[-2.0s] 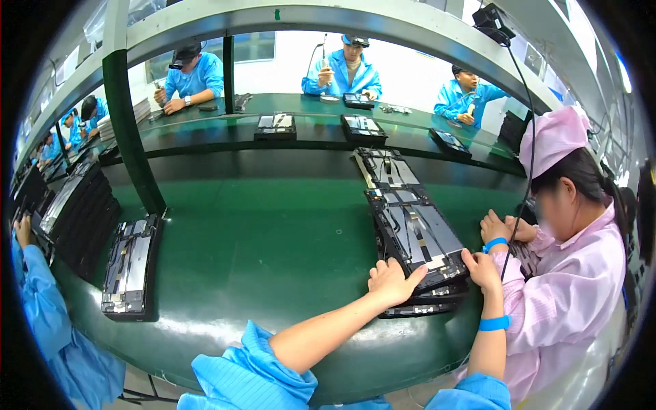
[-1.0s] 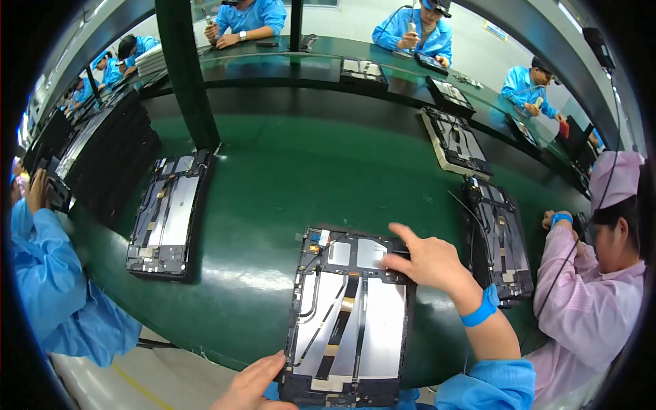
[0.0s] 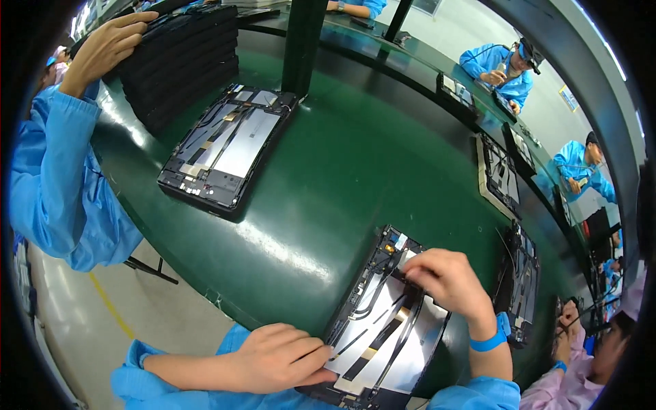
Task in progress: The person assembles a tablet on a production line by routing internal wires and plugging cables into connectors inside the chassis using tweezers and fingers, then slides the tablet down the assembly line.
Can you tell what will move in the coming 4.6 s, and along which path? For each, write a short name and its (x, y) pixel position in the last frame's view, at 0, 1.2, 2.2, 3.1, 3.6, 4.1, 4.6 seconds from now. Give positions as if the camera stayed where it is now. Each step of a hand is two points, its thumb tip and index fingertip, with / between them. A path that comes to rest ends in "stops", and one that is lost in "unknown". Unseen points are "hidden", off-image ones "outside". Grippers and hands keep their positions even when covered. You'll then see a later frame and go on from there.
open tablet chassis: (387, 323) (380, 316) (395, 313) (399, 317) (406, 315) (419, 310) (426, 314)
thin black tweezers: hidden (406, 266) (414, 265) (425, 262) (423, 272) (415, 293) (414, 299)
left hand: (331, 377)/(327, 352) (356, 265)/(347, 257) (367, 276)/(358, 260) (374, 276)/(366, 260) (378, 279)/(371, 261) (391, 275)/(391, 233) (415, 275)/(441, 257)
right hand: (410, 278)/(407, 269) (401, 257)/(406, 251) (402, 261)/(407, 257) (406, 267)/(414, 264) (409, 279)/(421, 281) (412, 296)/(419, 295) (414, 301)/(420, 297)

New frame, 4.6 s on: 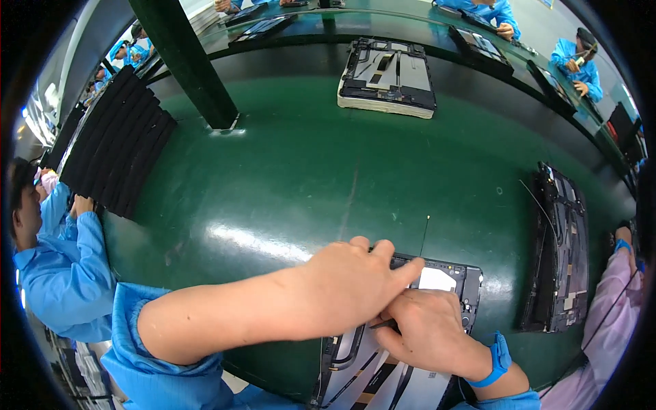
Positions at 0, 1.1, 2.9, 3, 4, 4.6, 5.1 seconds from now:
open tablet chassis: (398, 343) (422, 352) (444, 333) (444, 331) (436, 344) (431, 352) (430, 355)
thin black tweezers: (382, 324) (427, 305) (501, 294) (505, 294) (499, 309) stops
left hand: (370, 297)/(412, 260) (408, 293)/(449, 247) (474, 340)/(479, 303) (474, 341)/(479, 304) (460, 357)/(470, 322) (455, 363)/(466, 327) (451, 365)/(467, 332)
right hand: (381, 328)/(392, 320) (427, 313)/(436, 305) (491, 301)/(500, 298) (492, 302)/(501, 298) (485, 322)/(493, 319) (480, 325)/(488, 323) (482, 328)/(485, 328)

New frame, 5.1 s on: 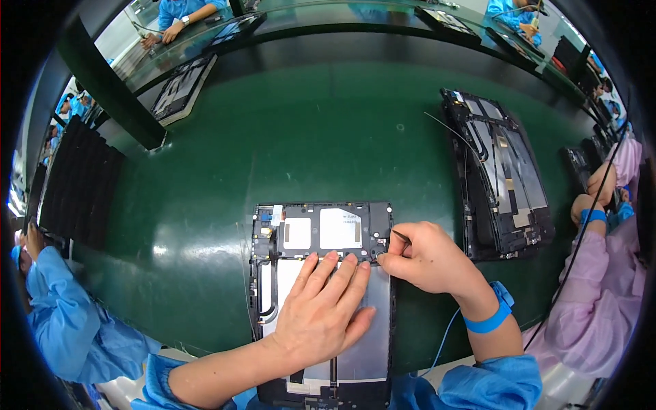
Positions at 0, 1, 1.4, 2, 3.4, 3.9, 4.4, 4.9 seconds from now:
open tablet chassis: (323, 301) (326, 311) (323, 313) (321, 316) stops
thin black tweezers: (401, 237) (394, 222) (403, 230) (415, 243) hidden hidden hidden hidden
left hand: (367, 314)/(365, 268) (373, 310)/(368, 256) (369, 316)/(362, 261) (366, 321)/(365, 271) stops
right hand: (387, 261)/(398, 261) (386, 261)/(395, 248) (382, 263)/(398, 246) (389, 258)/(396, 254) (394, 273)/(406, 265) (393, 280)/(400, 276) (388, 283)/(397, 284) (385, 281)/(400, 284)

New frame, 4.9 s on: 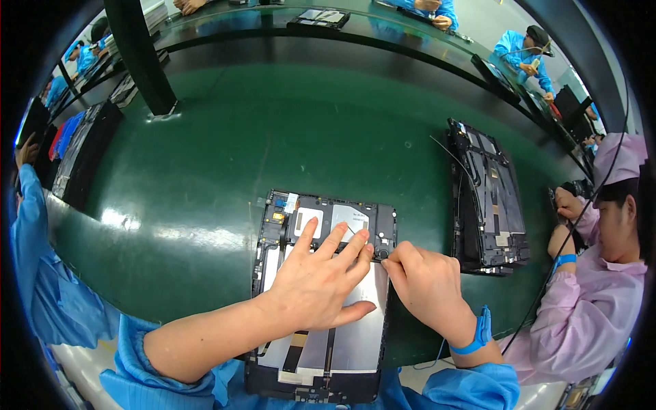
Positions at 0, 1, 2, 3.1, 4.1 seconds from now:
open tablet chassis: (323, 295) (321, 295) (321, 295) (324, 297) (315, 308)
right hand: (388, 264)/(402, 267) (385, 268)/(384, 264) (386, 269)/(396, 272) (391, 267)/(402, 273) (428, 237)/(432, 224)

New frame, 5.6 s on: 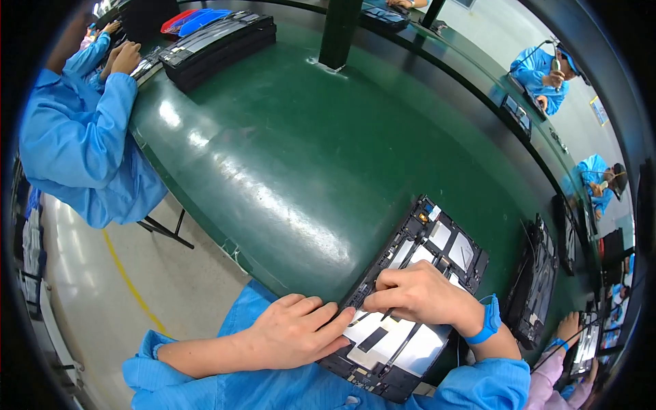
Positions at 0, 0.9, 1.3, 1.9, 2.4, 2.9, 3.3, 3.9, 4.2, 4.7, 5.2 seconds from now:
open tablet chassis: (405, 302) (412, 300) (415, 300) (413, 291) (418, 294) (412, 286) (410, 289) (412, 300) (416, 297) (404, 294) (406, 294)
thin black tweezers: hidden (387, 257) (384, 254) (397, 255) (401, 260) (426, 228) (418, 209) (412, 209) (446, 213) hidden hidden
left hand: (338, 342)/(348, 313) (346, 339)/(354, 307) (372, 334)/(373, 287) (364, 329)/(371, 282) (366, 332)/(373, 285) (364, 336)/(371, 287) (370, 317)/(376, 276) (403, 242)/(392, 228) (407, 244)/(400, 232) (405, 238)/(396, 227) (405, 238)/(396, 228)
right hand: (382, 307)/(374, 306) (388, 275)/(396, 268) (392, 277)/(392, 270) (384, 270)/(392, 262) (394, 269)/(404, 261) (412, 238)/(419, 234) (412, 229)/(417, 226) (415, 236)/(417, 231) (441, 225)/(449, 205) (412, 272)/(412, 268) (398, 273)/(415, 274)

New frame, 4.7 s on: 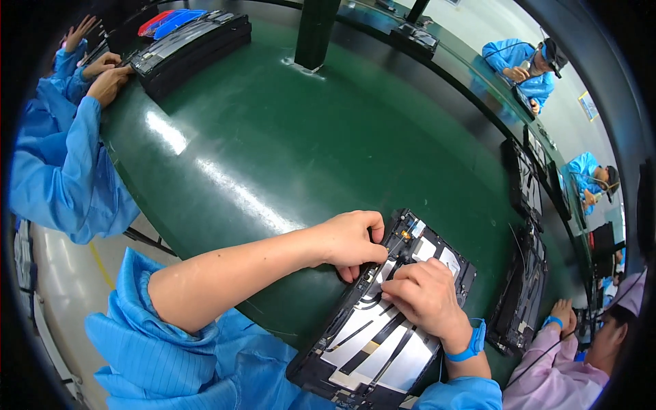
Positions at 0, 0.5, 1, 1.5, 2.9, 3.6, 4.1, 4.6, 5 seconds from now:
open tablet chassis: (383, 316) (386, 315) (386, 314) (382, 314) (384, 316) (383, 317) (384, 314) (384, 312) (354, 268)
thin black tweezers: hidden hidden hidden hidden (416, 236) (405, 230) (398, 222) hidden hidden
left hand: (383, 258)/(374, 245) (384, 257)/(375, 246) (383, 257)/(374, 245) (382, 255)/(372, 244) (382, 257)/(370, 247) (372, 276)/(381, 255) (363, 277)/(375, 253) (358, 285)/(372, 252) (278, 359)/(276, 302)
right hand: (391, 293)/(391, 290) (376, 294)/(394, 296) (377, 295)/(396, 292) (374, 288)/(393, 283) (408, 248)/(411, 228) (395, 247)/(404, 244) (389, 246)/(393, 243) (408, 244)/(417, 236) (378, 333)/(395, 332)

